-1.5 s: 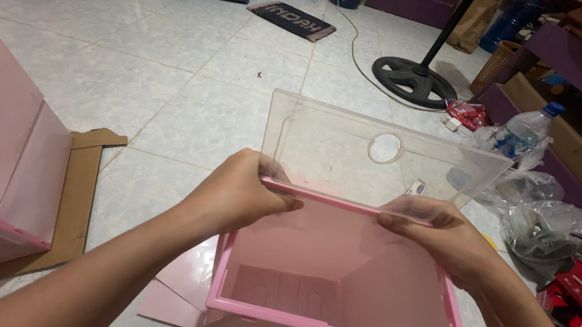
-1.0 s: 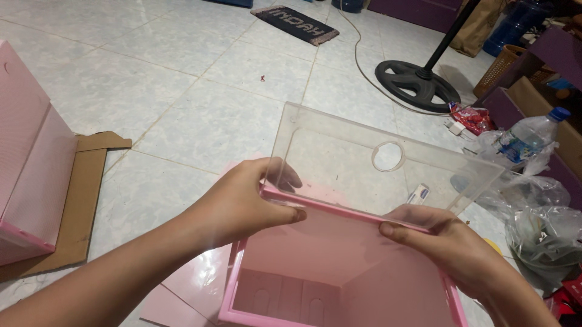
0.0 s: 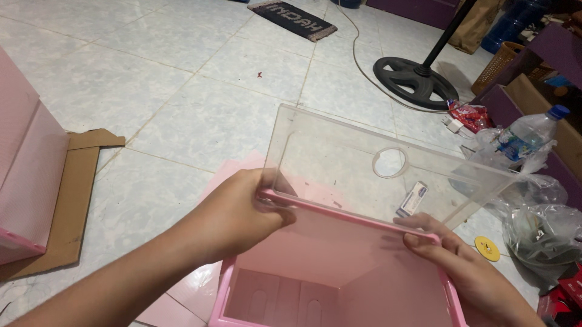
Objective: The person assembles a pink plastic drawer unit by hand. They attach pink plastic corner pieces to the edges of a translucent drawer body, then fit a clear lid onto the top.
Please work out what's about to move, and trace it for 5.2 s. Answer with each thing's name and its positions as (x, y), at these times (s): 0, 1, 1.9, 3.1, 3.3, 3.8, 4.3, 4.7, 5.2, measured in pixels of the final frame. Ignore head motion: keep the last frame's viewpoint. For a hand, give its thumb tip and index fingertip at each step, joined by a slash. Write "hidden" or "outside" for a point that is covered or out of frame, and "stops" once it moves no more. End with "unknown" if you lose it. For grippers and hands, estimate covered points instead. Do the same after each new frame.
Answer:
pink plastic drawer body: (336, 271) (341, 267) (341, 269) (345, 268) (346, 271) (354, 258) (356, 255) (355, 252) (357, 247)
clear plastic lid with round hole: (382, 171) (388, 169) (375, 162) (369, 218) (368, 233) (309, 145) stops
left hand: (296, 216)/(294, 204) (285, 209)/(293, 198) (303, 207)/(292, 210) (278, 206)/(279, 204) (292, 214)/(282, 200) (287, 204)/(282, 186) (282, 207)/(283, 192) (275, 205)/(277, 190) (268, 197)/(274, 187)
right hand: (419, 240)/(410, 228) (414, 233)/(405, 227) (447, 216)/(432, 220) (437, 216)/(446, 174) (461, 247)/(496, 231) (294, 305)/(287, 240) (269, 324)/(293, 305) (272, 324)/(293, 302) (283, 316)/(295, 291)

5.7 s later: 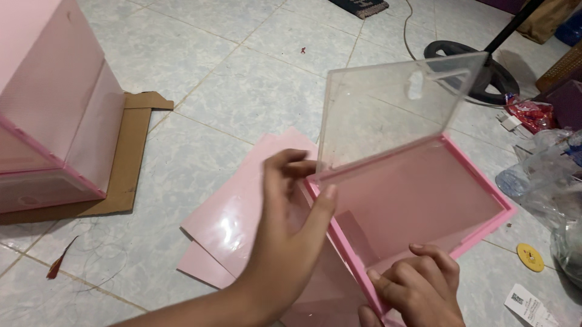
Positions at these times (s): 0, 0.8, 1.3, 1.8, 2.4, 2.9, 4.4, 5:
pink plastic drawer body: (396, 227) (406, 225) (405, 226) (402, 227) (393, 226) (393, 225) (412, 221) (413, 220)
left hand: (328, 194)/(309, 160) (336, 271)/(362, 266) (337, 294)/(362, 274) (354, 314)/(363, 280) (362, 324)/(350, 270) (359, 321)/(351, 268) (329, 238)/(333, 206) (331, 242)/(343, 223)
right hand: (362, 302)/(372, 273) (347, 309)/(383, 297) (358, 300)/(381, 277) (365, 306)/(380, 284) (400, 292)/(425, 255) (368, 291)/(369, 274) (371, 259)/(377, 231) (371, 260)/(374, 243)

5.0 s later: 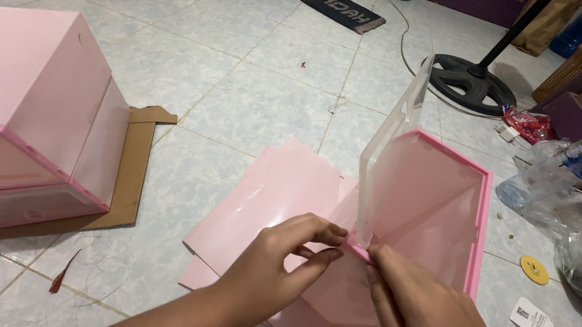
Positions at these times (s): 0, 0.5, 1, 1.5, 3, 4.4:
pink plastic drawer body: (414, 236) (414, 236) (413, 241) (401, 233) (383, 250) (381, 254)
clear plastic lid with round hole: (391, 150) (391, 150) (369, 153) (365, 136) (421, 148) (418, 140)
left hand: (332, 258)/(344, 238) (330, 263)/(341, 248) (350, 247)/(338, 211) (333, 207)/(341, 196) (359, 182)/(334, 151) (356, 178)/(346, 173)
right hand: (373, 275)/(376, 258) (370, 274)/(372, 255) (354, 286)/(358, 262) (375, 310)/(384, 275) (439, 214)/(439, 207) (436, 202)/(490, 172)

